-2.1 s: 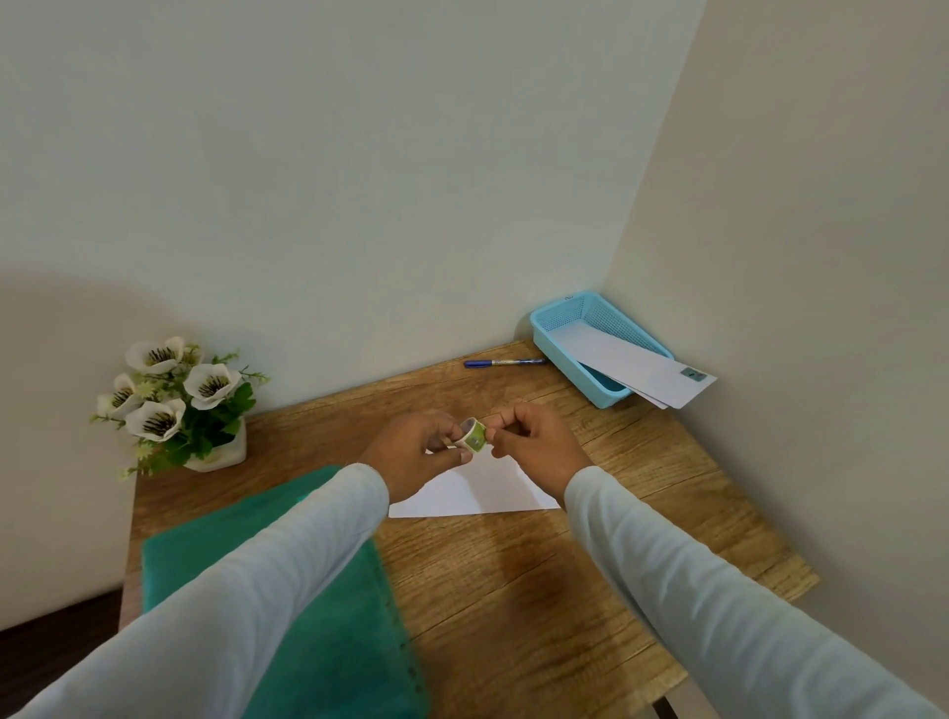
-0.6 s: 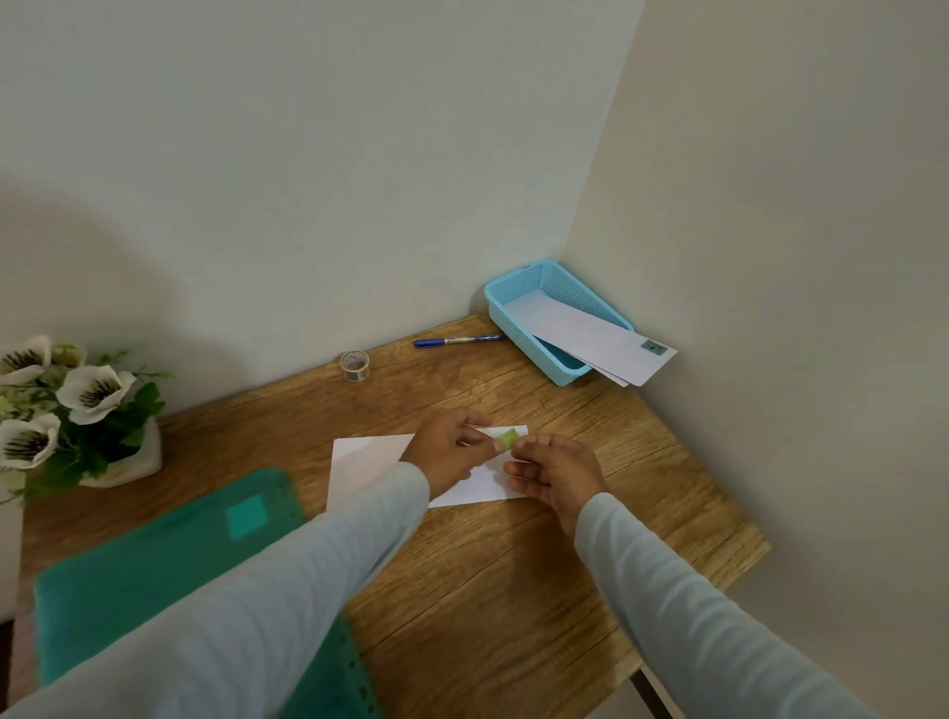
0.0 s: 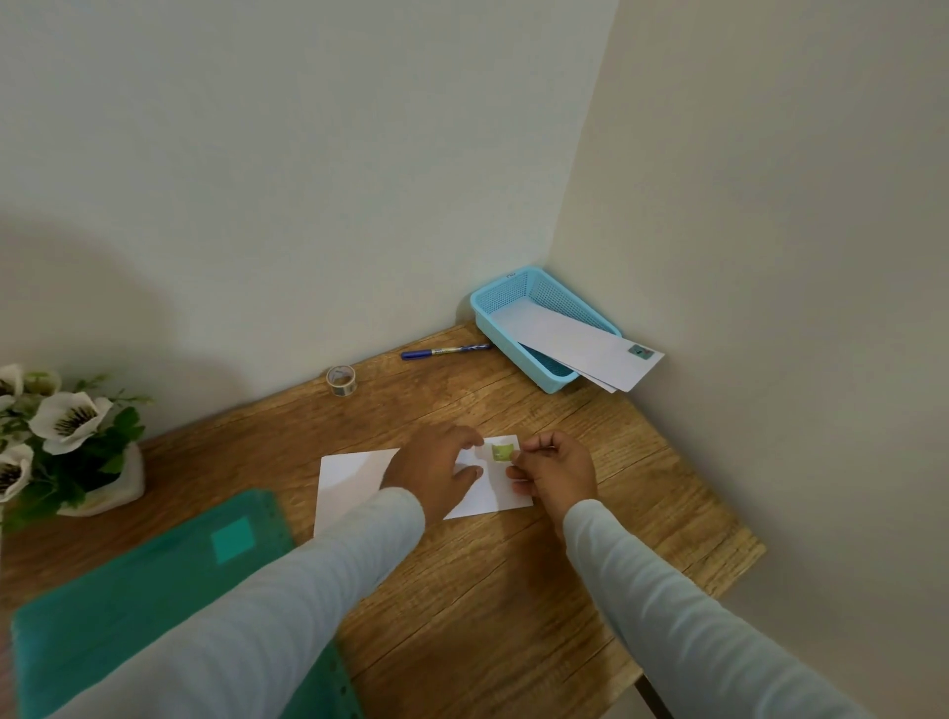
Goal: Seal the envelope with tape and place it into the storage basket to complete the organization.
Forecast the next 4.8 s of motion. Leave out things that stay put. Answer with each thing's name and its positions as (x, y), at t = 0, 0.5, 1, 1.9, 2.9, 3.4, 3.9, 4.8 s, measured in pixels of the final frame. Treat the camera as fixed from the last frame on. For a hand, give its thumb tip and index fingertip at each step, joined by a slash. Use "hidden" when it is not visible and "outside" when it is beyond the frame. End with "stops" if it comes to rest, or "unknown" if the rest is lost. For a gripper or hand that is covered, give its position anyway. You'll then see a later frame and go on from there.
right hand: (516, 459)/(524, 448) (515, 447)/(520, 439) (518, 445)/(520, 439) (515, 445)/(518, 439) (518, 445)/(516, 440) (517, 445)/(516, 439) (516, 450)/(514, 442) (511, 433)/(521, 443)

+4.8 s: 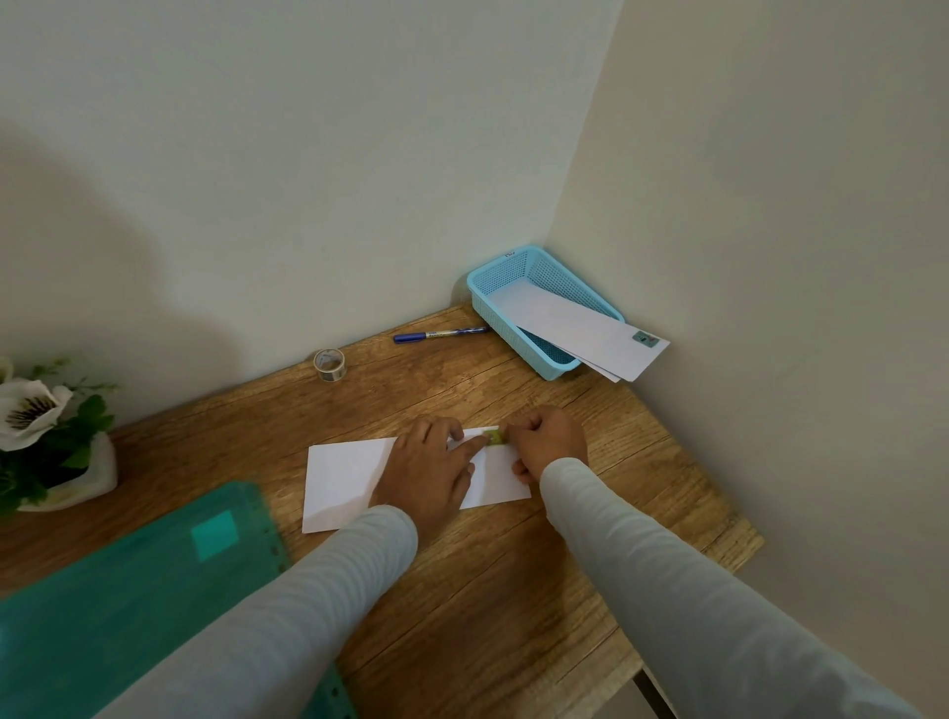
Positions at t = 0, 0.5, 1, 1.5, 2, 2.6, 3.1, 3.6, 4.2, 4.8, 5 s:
right hand: (508, 423)/(519, 433) (487, 427)/(511, 429) (482, 427)/(515, 427) (509, 431)/(517, 432) (485, 431)/(515, 428) (510, 423)/(519, 432) (484, 429)/(515, 428) (497, 422)/(516, 426) (483, 429)/(516, 426) (510, 426)/(518, 428) (488, 449)/(512, 428)

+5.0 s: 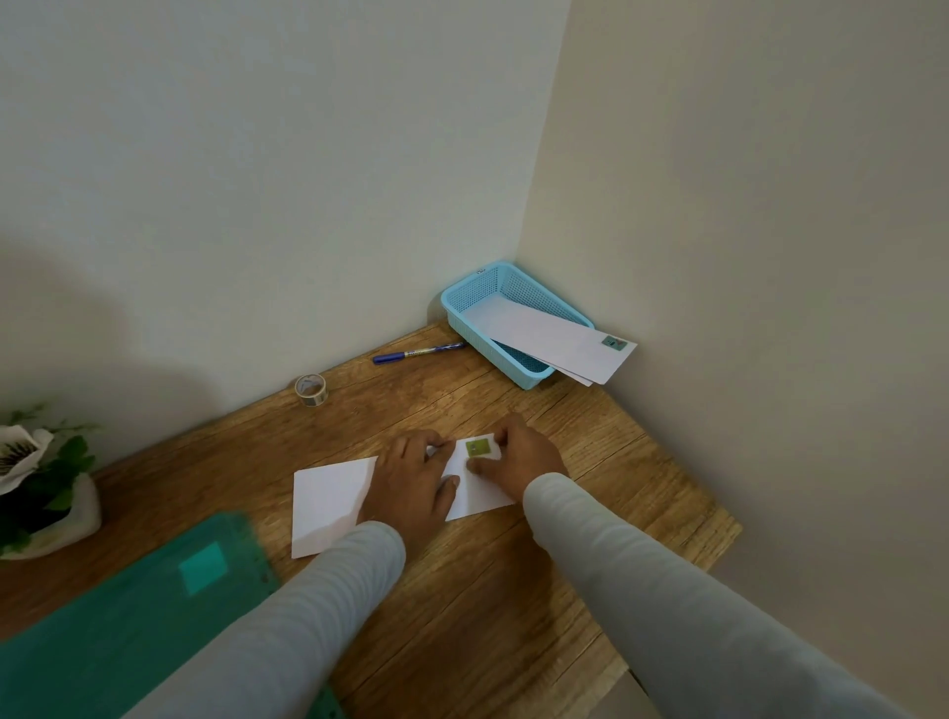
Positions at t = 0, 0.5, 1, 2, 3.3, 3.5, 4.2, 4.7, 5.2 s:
white envelope: (400, 494) (403, 489) (404, 501) (433, 454) (573, 344) (558, 334) (551, 337) stops
green stamp-like piece of tape: (477, 446) (479, 444) (482, 453) (529, 444) (639, 356) (608, 341) (610, 345) stops
left hand: (455, 475)/(449, 440) (349, 508)/(306, 435) (347, 526)/(325, 469) (339, 458)/(337, 448) (519, 372)/(518, 349) (507, 386)/(511, 361) (481, 395)/(484, 372) (346, 509)/(349, 476) (256, 696)/(219, 610)
right hand: (472, 458)/(494, 436) (460, 502)/(491, 426) (474, 518)/(485, 430) (519, 456)/(525, 446) (655, 371)/(668, 370) (639, 383)/(650, 375) (619, 376)/(620, 374) (480, 482)/(484, 455) outside/(336, 627)

